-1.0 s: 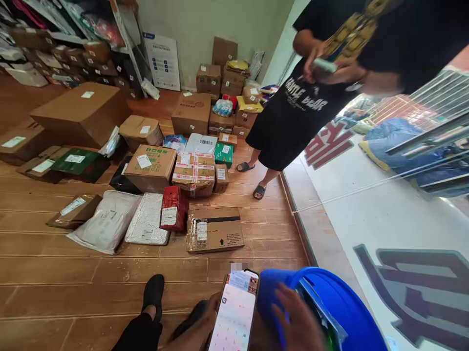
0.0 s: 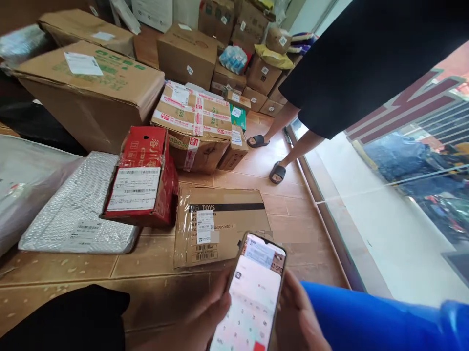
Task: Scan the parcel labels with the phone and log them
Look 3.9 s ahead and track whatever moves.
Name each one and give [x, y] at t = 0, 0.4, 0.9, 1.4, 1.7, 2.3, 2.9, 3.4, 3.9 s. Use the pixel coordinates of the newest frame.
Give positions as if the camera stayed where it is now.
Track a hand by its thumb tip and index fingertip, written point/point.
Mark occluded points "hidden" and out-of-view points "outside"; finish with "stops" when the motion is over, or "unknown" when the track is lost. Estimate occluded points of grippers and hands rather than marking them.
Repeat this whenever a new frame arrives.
smartphone: [249, 297] [240, 291] [244, 293] [247, 297] [248, 298] [246, 298] stops
left hand: [231, 290]/[251, 262] [229, 285]/[232, 251] [224, 322]/[236, 254] [226, 337]/[240, 259] [229, 346]/[237, 259] [223, 332]/[233, 255] [227, 333]/[232, 253] [232, 322]/[234, 252] [237, 331]/[234, 255]
right hand: [288, 309]/[271, 274] [246, 335]/[249, 261] [256, 336]/[251, 264] [253, 337]/[252, 269] [251, 304]/[252, 273] outside/[255, 267] [253, 350]/[254, 264] [247, 339]/[252, 267] [251, 324]/[251, 271]

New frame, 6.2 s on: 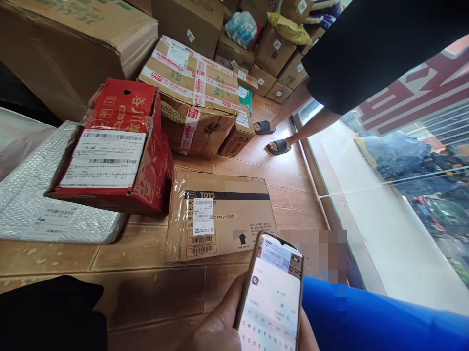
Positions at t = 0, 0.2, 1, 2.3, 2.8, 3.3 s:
smartphone: [270, 300] [263, 315] [257, 318] hidden hidden [250, 295]
left hand: [257, 346]/[261, 262] outside/[249, 265] outside/[234, 260] unknown

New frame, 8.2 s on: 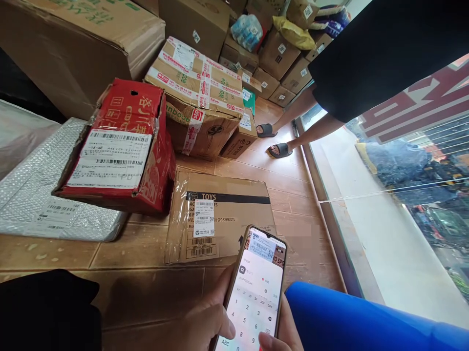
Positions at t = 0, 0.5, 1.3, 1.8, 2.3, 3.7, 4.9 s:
smartphone: [251, 297] [249, 295] [247, 303] [250, 304] [250, 310] [251, 319] [249, 316]
left hand: [231, 340]/[258, 257] [232, 335]/[242, 255] [232, 337]/[232, 255] outside/[236, 252] outside/[239, 260] outside/[229, 263] [240, 303]/[241, 259]

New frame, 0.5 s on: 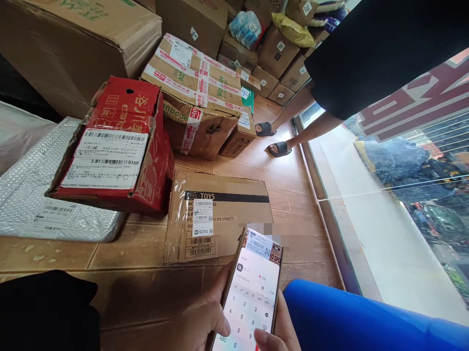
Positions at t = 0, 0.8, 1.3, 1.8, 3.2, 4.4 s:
smartphone: [248, 295] [245, 303] [248, 304] [248, 310] [249, 320] [247, 316]
left hand: [229, 337]/[241, 255] [230, 338]/[230, 255] outside/[235, 252] outside/[237, 259] outside/[228, 263] [238, 303]/[239, 259]

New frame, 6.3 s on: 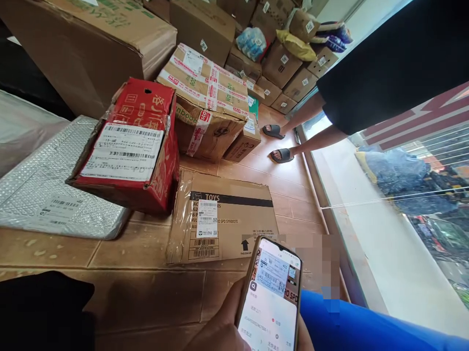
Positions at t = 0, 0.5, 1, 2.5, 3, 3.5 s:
smartphone: [267, 304] [260, 308] [260, 310] [257, 299] [255, 291] [253, 293]
left hand: outside/[263, 269] [248, 339]/[268, 272] [249, 323]/[253, 260] [245, 307]/[257, 260] [245, 297]/[260, 256] [246, 301]/[256, 256]

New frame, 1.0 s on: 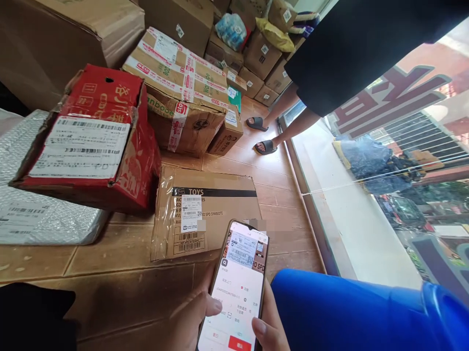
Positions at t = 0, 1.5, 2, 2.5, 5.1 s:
smartphone: [236, 291] [232, 281] [229, 274] stops
left hand: [222, 303]/[231, 247] [219, 290]/[233, 246] [219, 281]/[235, 242] [220, 284]/[233, 243] [227, 281]/[231, 243]

